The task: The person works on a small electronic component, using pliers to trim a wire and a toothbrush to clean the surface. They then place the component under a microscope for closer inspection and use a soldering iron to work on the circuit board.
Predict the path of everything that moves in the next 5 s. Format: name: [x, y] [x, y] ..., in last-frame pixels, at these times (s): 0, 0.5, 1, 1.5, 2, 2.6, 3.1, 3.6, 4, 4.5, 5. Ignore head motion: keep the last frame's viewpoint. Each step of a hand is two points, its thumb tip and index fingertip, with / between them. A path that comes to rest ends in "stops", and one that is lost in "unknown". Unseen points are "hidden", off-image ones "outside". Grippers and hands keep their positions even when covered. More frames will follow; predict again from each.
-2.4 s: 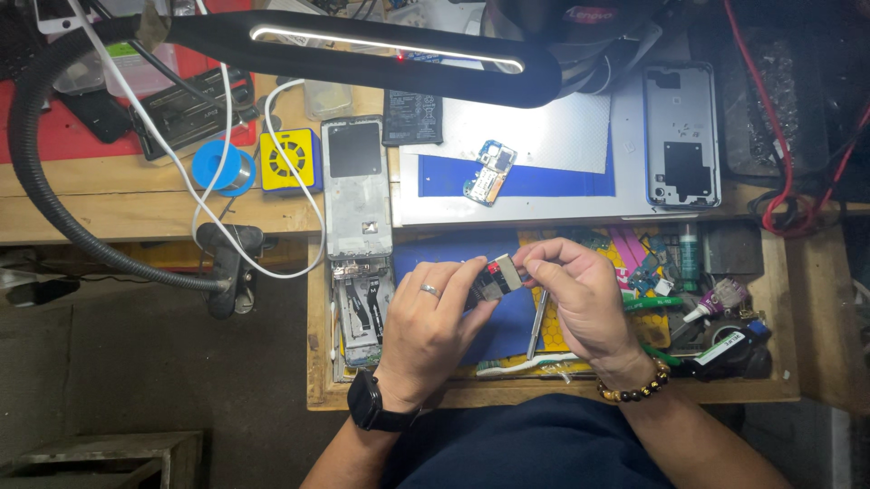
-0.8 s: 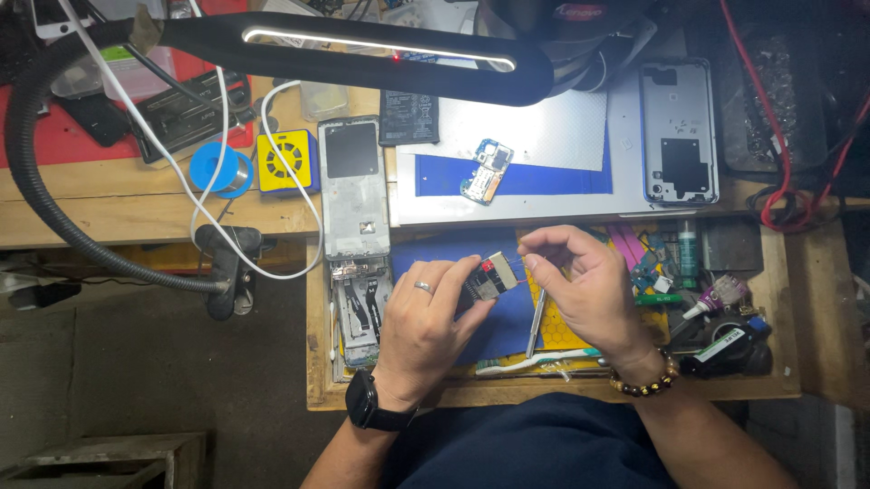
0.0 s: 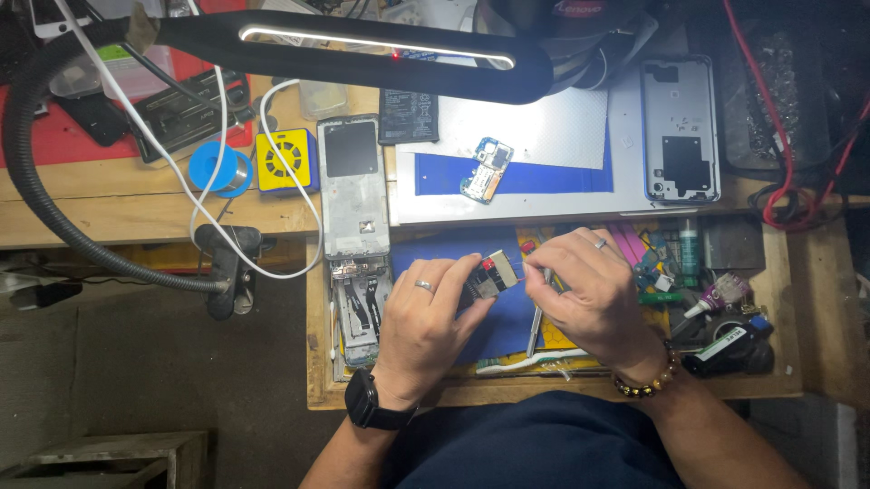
small black battery pack with beige tape and red wire: [489, 274] [488, 273] [492, 279] [493, 281] [495, 283] [494, 283] [493, 282] [492, 281] [485, 278] [483, 274] [458, 250]
left hand: [487, 299]/[475, 257] [485, 297]/[472, 254] [491, 302]/[479, 261] [491, 304]/[478, 262] [493, 308]/[483, 266] [490, 307]/[479, 265] [490, 307]/[477, 265] [491, 305]/[478, 265] [487, 301]/[471, 259] [490, 301]/[468, 258] [473, 273]/[436, 234]
right hand: [526, 269]/[532, 266] [535, 262]/[544, 265] [523, 260]/[517, 261] [532, 249]/[520, 252] [526, 269]/[520, 268] [530, 276]/[519, 270] [534, 263]/[522, 263] [528, 264]/[518, 263] [538, 261]/[523, 257] [532, 261]/[525, 259] [533, 204]/[532, 198]

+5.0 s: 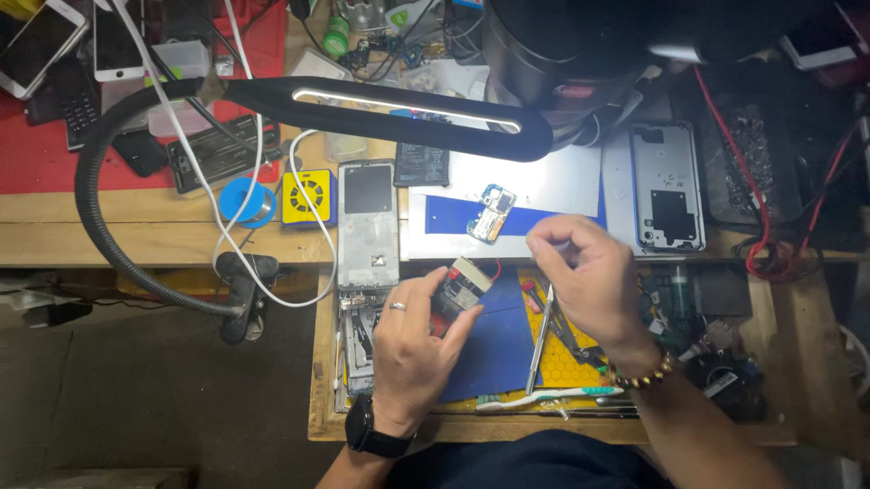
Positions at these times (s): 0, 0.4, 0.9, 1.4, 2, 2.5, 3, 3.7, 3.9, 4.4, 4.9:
small black battery pack with beige tape and red wire: [462, 287] [452, 258] [459, 241] [466, 231] [467, 222] stops
left hand: [476, 309]/[443, 270] [463, 284]/[430, 240] [463, 265]/[446, 216] [470, 262]/[463, 209] [476, 253]/[465, 203] [476, 254]/[468, 201] [479, 244]/[482, 202] [479, 241]/[482, 206] [479, 240]/[483, 204] [479, 239]/[483, 202] [481, 240]/[483, 210]
right hand: [534, 246]/[532, 240] [488, 245]/[514, 186] [503, 254]/[510, 183] [506, 253]/[507, 183] [511, 255]/[507, 186] [514, 255]/[510, 186] [514, 253]/[508, 186] [515, 251]/[509, 186] [515, 252]/[509, 186] [516, 252]/[512, 188] [517, 255]/[517, 211]

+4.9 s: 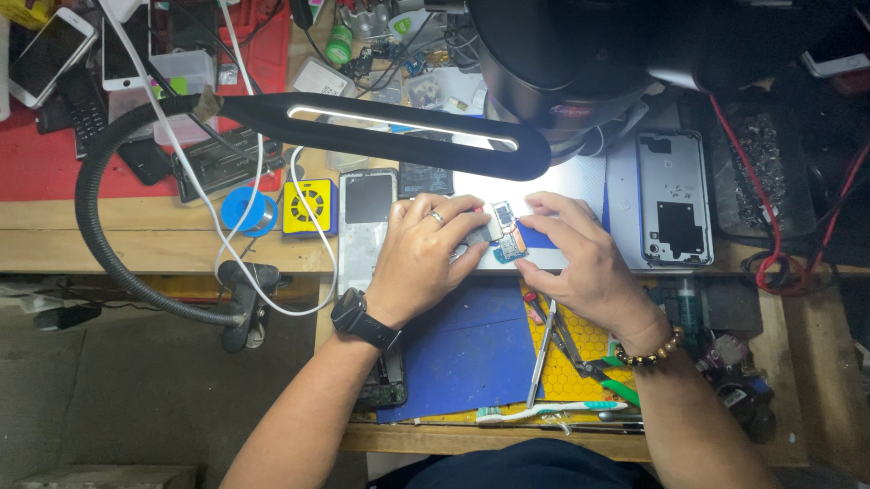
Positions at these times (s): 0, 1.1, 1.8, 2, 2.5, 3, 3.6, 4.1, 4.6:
left hand: [483, 249]/[485, 219] [483, 245]/[496, 220] [473, 248]/[510, 225] [474, 247]/[512, 227] [471, 250]/[510, 230] [472, 249]/[511, 229] stops

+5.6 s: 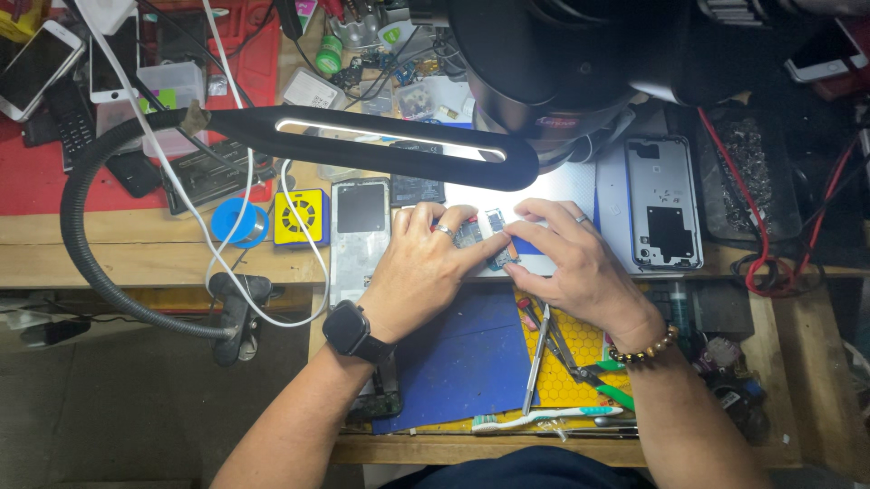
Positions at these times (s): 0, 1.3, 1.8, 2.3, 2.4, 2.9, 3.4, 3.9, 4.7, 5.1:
right hand: [508, 271]/[506, 230] [509, 269]/[509, 226] [508, 270]/[507, 231] [508, 271]/[507, 232] [509, 269]/[508, 230] [509, 270]/[509, 230] [555, 280]/[562, 244] [720, 39]/[710, 31] outside [864, 34]/outside

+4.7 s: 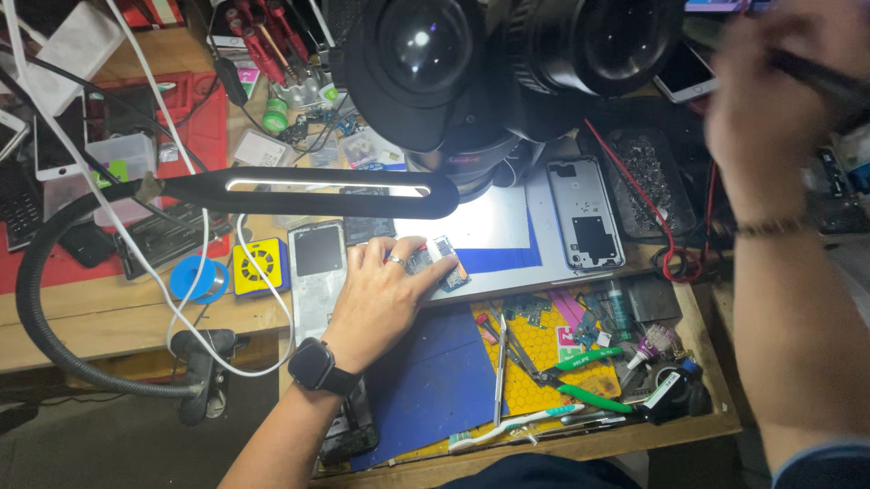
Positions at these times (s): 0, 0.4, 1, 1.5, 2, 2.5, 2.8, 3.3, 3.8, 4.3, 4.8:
green and black soldering iron: [813, 72] [769, 86] hidden hidden hidden [737, 197] [634, 243] [546, 256] [543, 271] [538, 275] [539, 279]
right hand: [742, 42]/[739, 34] [710, 64]/[713, 59] [565, 23]/[573, 10] outside outside [727, 179]/[702, 185] [633, 236]/[618, 228] [524, 255]/[518, 243] [519, 275]/[514, 257] [512, 279]/[510, 263] [509, 283]/[506, 268]

